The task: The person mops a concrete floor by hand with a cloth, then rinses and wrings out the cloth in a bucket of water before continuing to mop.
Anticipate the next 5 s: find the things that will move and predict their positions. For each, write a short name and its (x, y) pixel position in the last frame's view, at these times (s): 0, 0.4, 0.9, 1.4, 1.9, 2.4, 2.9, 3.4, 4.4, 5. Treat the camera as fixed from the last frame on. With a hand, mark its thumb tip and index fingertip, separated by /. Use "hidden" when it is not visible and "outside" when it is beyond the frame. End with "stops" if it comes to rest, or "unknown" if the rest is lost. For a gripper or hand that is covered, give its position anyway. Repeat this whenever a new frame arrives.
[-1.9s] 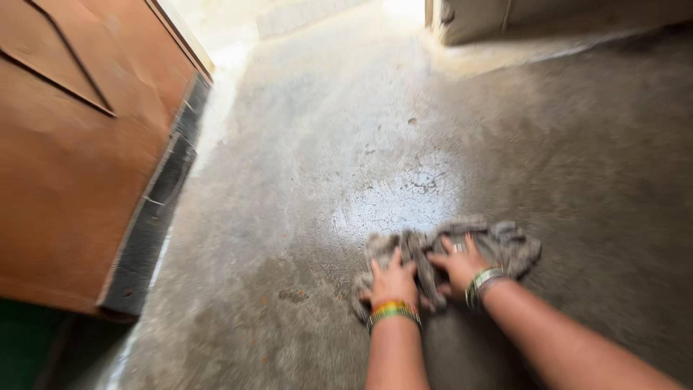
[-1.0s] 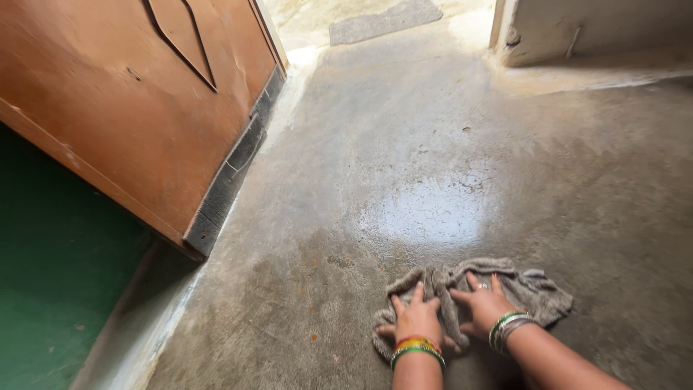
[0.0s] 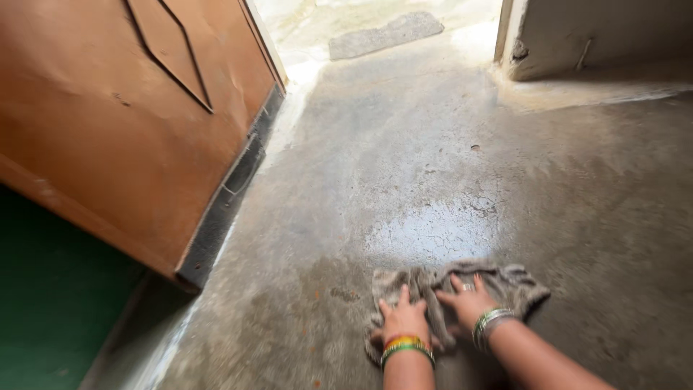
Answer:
grey mopping cloth: (446, 300) (450, 355) (397, 244) (410, 278) (412, 383) outside outside outside (254, 388) (406, 267)
white plastic bucket: hidden hidden hidden hidden hidden outside outside outside outside (376, 350)
left hand: (434, 347)/(426, 304) outside/(428, 361) (396, 284)/(382, 246) (409, 322)/(396, 282) outside outside outside outside outside (422, 366)/(414, 362)
right hand: (453, 335)/(437, 293) outside/(438, 350) (404, 270)/(391, 240) (424, 307)/(408, 274) outside outside outside outside outside (402, 312)/(386, 285)

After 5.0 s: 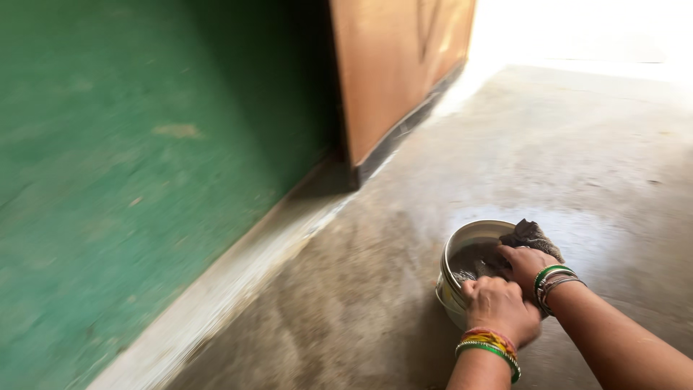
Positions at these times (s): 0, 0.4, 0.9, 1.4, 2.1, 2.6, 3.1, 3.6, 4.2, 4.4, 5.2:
grey mopping cloth: (527, 241) (578, 261) (581, 265) (588, 262) (595, 279) hidden hidden hidden hidden hidden hidden
white plastic bucket: (493, 273) (537, 280) (537, 283) (547, 275) (555, 270) (551, 273) (566, 272) (609, 278) (599, 261) (584, 252) (577, 253)
left hand: (527, 300)/(515, 299) (549, 339)/(519, 313) (548, 333)/(516, 311) (529, 324)/(523, 295) (550, 295)/(535, 277) (535, 292)/(522, 289) (536, 299)/(517, 282) (599, 307)/(587, 305) (562, 283)/(562, 280) (550, 258)/(543, 258) (564, 288)/(559, 268)
right hand: (507, 272)/(500, 248) (536, 286)/(530, 277) (530, 289)/(525, 288) (536, 284)/(530, 280) (548, 298)/(544, 280) (543, 286)/(552, 306) (558, 284)/(569, 306) (614, 305)/(621, 315) (589, 270)/(590, 294) (566, 252)/(567, 268) (602, 250)/(605, 230)

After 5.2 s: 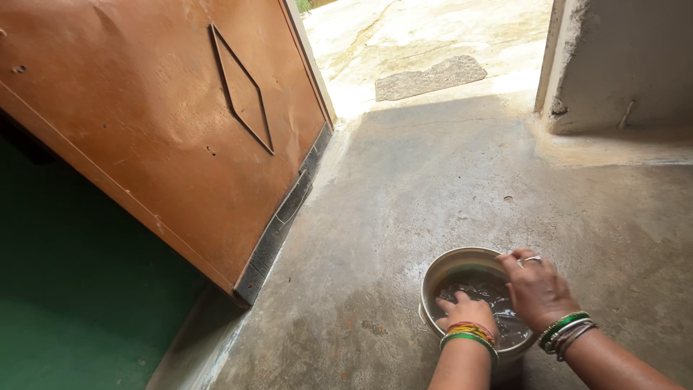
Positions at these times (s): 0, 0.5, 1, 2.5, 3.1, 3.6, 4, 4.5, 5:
grey mopping cloth: hidden hidden (478, 279) hidden hidden hidden hidden (484, 271) (473, 258)
left hand: (493, 336)/(482, 309) (504, 345)/(474, 322) (467, 278)/(456, 264) (485, 329)/(474, 322) (483, 321)/(473, 312) (471, 305)/(468, 304) (486, 333)/(475, 317) (501, 301)/(475, 270) (505, 294)/(459, 259)
right hand: (508, 288)/(503, 263) (483, 331)/(483, 327) (490, 260)/(490, 257) (489, 335)/(485, 317) (485, 321)/(477, 308) (484, 302)/(483, 294) (495, 331)/(488, 316) (486, 269)/(489, 263) (470, 234)/(465, 230)

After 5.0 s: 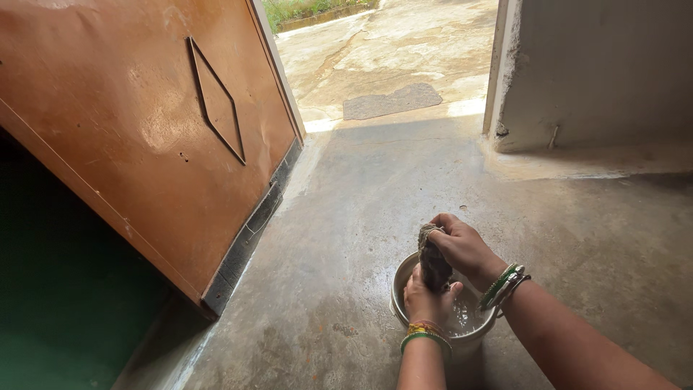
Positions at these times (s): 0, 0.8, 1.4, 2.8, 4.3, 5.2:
grey mopping cloth: (434, 258) (440, 282) (464, 275) (455, 274) (443, 293) (448, 296)
left hand: (463, 290)/(423, 261) (446, 291)/(423, 268) (450, 291)/(435, 269) (465, 298)/(481, 269) (445, 316)/(441, 307) (437, 292)/(436, 284)
right hand: (430, 235)/(426, 233) (448, 318)/(434, 260) (474, 286)/(467, 259) (469, 312)/(459, 296) (453, 304)/(449, 277) (450, 306)/(450, 290)

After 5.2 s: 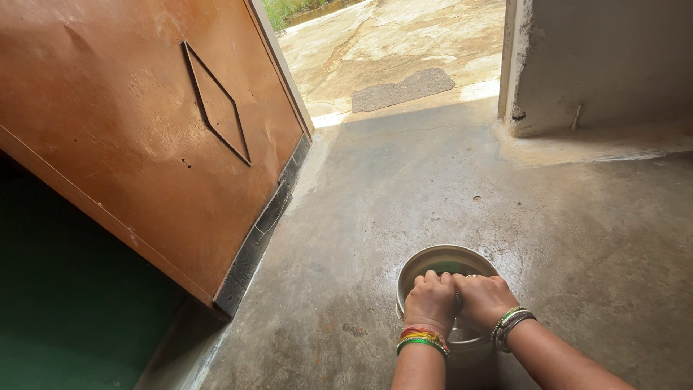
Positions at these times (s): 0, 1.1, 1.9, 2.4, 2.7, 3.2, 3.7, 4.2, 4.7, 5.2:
grey mopping cloth: (456, 295) (451, 295) (456, 300) (459, 303) (461, 300) (454, 298) (443, 285) (447, 277) (457, 300) (455, 302)
left hand: (444, 291)/(442, 283) (454, 319)/(449, 312) (453, 293)/(457, 272) (448, 305)/(446, 295) (449, 315)/(448, 307) (448, 324)/(446, 321) (474, 322)/(470, 282) (461, 292)/(465, 268) (444, 305)/(439, 294) (454, 325)/(443, 314)
right hand: (457, 306)/(457, 288) (454, 303)/(457, 282) (455, 314)/(460, 284) (463, 314)/(455, 279) (461, 317)/(454, 270) (457, 306)/(450, 275) (464, 290)/(459, 279) (462, 308)/(461, 291) (463, 307)/(460, 290) (469, 309)/(463, 293)

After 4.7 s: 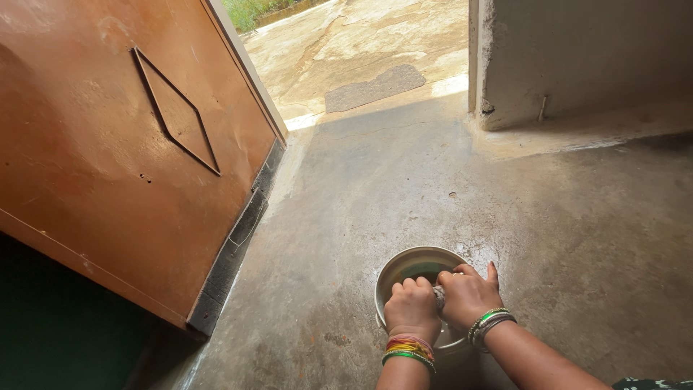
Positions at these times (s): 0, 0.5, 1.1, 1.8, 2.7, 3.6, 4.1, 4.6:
grey mopping cloth: (439, 296) (436, 298) (439, 295) (416, 268) (434, 301) (434, 296) (418, 261) (441, 295)
left hand: (426, 302)/(421, 291) (436, 322)/(425, 311) (443, 328)/(436, 328) (437, 299)/(454, 270) (424, 312)/(420, 300) (438, 316)/(431, 294) (438, 309)/(450, 280) (422, 281)/(419, 282)
right hand: (444, 303)/(441, 286) (450, 305)/(444, 288) (447, 314)/(443, 283) (445, 301)/(444, 291) (442, 312)/(445, 293) (449, 307)/(444, 278) (444, 291)/(442, 271) (435, 320)/(441, 285)

